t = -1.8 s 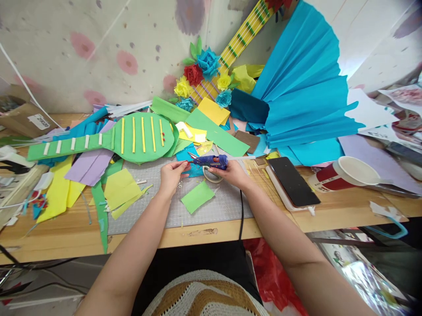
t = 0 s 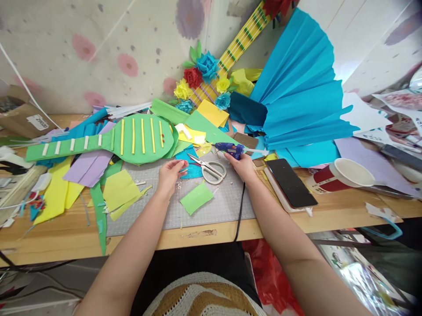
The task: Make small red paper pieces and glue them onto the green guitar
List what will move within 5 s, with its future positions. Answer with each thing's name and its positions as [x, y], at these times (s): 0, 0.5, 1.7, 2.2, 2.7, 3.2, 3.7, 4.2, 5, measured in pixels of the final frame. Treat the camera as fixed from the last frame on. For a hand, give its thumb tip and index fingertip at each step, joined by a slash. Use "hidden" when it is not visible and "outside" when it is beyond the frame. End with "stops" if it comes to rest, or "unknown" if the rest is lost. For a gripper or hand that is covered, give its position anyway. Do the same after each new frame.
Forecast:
right hand: [223, 154]/[228, 158] [223, 157]/[229, 160] [186, 167]/[192, 152] [190, 164]/[196, 156] [189, 165]/[195, 158] [185, 170]/[190, 169] [190, 167]/[193, 170] [188, 167]/[189, 173] [190, 162]/[191, 167]

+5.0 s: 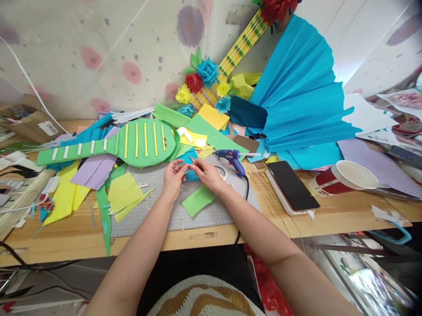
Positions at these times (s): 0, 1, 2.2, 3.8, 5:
small red paper piece: [189, 166] [194, 166] [198, 163] hidden hidden
left hand: [190, 165]/[183, 162] [187, 163]/[178, 166] [165, 149]/[156, 143] unknown
right hand: [191, 165]/[192, 170] [202, 164]/[198, 161] [200, 158]/[202, 163] [179, 175]/[175, 172] [198, 151]/[196, 156]

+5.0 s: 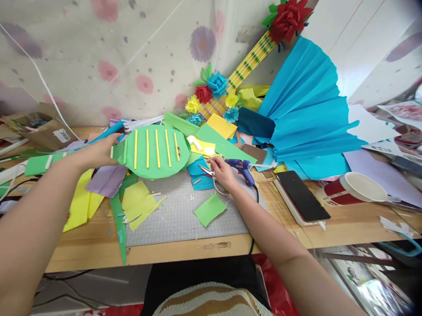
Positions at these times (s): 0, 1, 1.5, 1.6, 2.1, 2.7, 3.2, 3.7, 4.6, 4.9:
green paper guitar: [137, 152] [159, 184] stops
white-handled scissors: [212, 176] [212, 176] [212, 176] [212, 176] [212, 176] [212, 176] [212, 176] [219, 182] [208, 179] [208, 179]
small red paper piece: hidden hidden hidden hidden [206, 169] [206, 159] [191, 169] [199, 174] hidden hidden
left hand: [126, 165]/[123, 136] [135, 157]/[129, 160] [189, 163]/[187, 165] [194, 164]/[193, 164] [210, 174]/[206, 167] [190, 168]/[187, 163] [173, 165]/[170, 165] unknown
right hand: [210, 160]/[207, 164] [209, 168]/[208, 164] [204, 174]/[206, 172] [206, 173]/[206, 170] [209, 167]/[212, 170] [210, 160]/[208, 166] [196, 162]/[193, 167] [225, 185]/[226, 181] [205, 191]/[210, 179] [205, 196]/[210, 182]

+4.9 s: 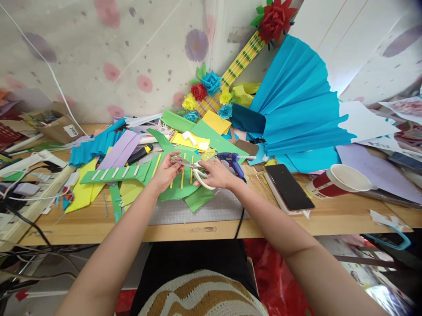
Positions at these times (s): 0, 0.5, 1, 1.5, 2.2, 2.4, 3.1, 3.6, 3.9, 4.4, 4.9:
right hand: [193, 184]/[200, 172] [192, 181]/[200, 173] [195, 179]/[201, 170] [194, 177]/[202, 170] [195, 177]/[203, 170] [196, 176]/[205, 171] [195, 179]/[205, 172] stops

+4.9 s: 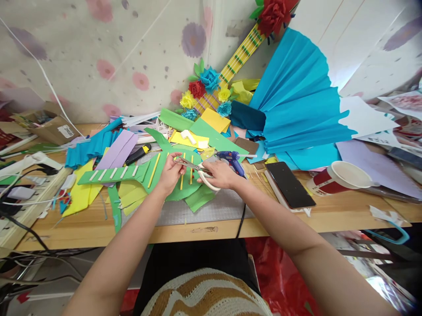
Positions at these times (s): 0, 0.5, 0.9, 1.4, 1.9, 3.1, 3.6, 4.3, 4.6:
white-handled scissors: [198, 169] [197, 168] [198, 169] [200, 165] [207, 163] [216, 166] [212, 170] stops
left hand: [185, 161]/[181, 155] [183, 162]/[179, 156] [184, 162]/[180, 156] [182, 159]/[178, 156] [186, 162]/[178, 157] [191, 168]/[182, 153] [187, 169]/[178, 153] stops
right hand: [197, 180]/[204, 172] [197, 178]/[205, 171] [197, 178]/[204, 172] [198, 175]/[207, 169] [205, 172]/[214, 170] [215, 173]/[223, 168] stops

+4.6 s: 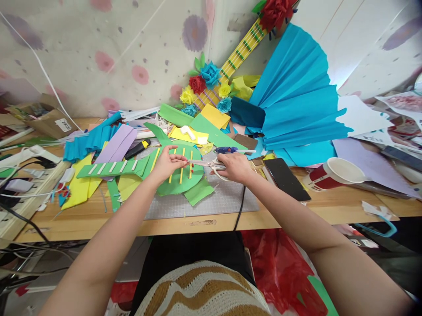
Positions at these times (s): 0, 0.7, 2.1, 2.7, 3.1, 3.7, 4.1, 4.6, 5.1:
small red paper piece: hidden [204, 163] [184, 157] [180, 157] [180, 157] [180, 156] [183, 155] [185, 156] [186, 155]
right hand: [214, 170]/[220, 163] [213, 167]/[222, 162] [207, 172]/[217, 166] [205, 174]/[216, 167] [205, 174]/[216, 169] [206, 171]/[216, 166] [204, 172]/[214, 165] [205, 171]/[216, 166] [216, 171]/[223, 164]

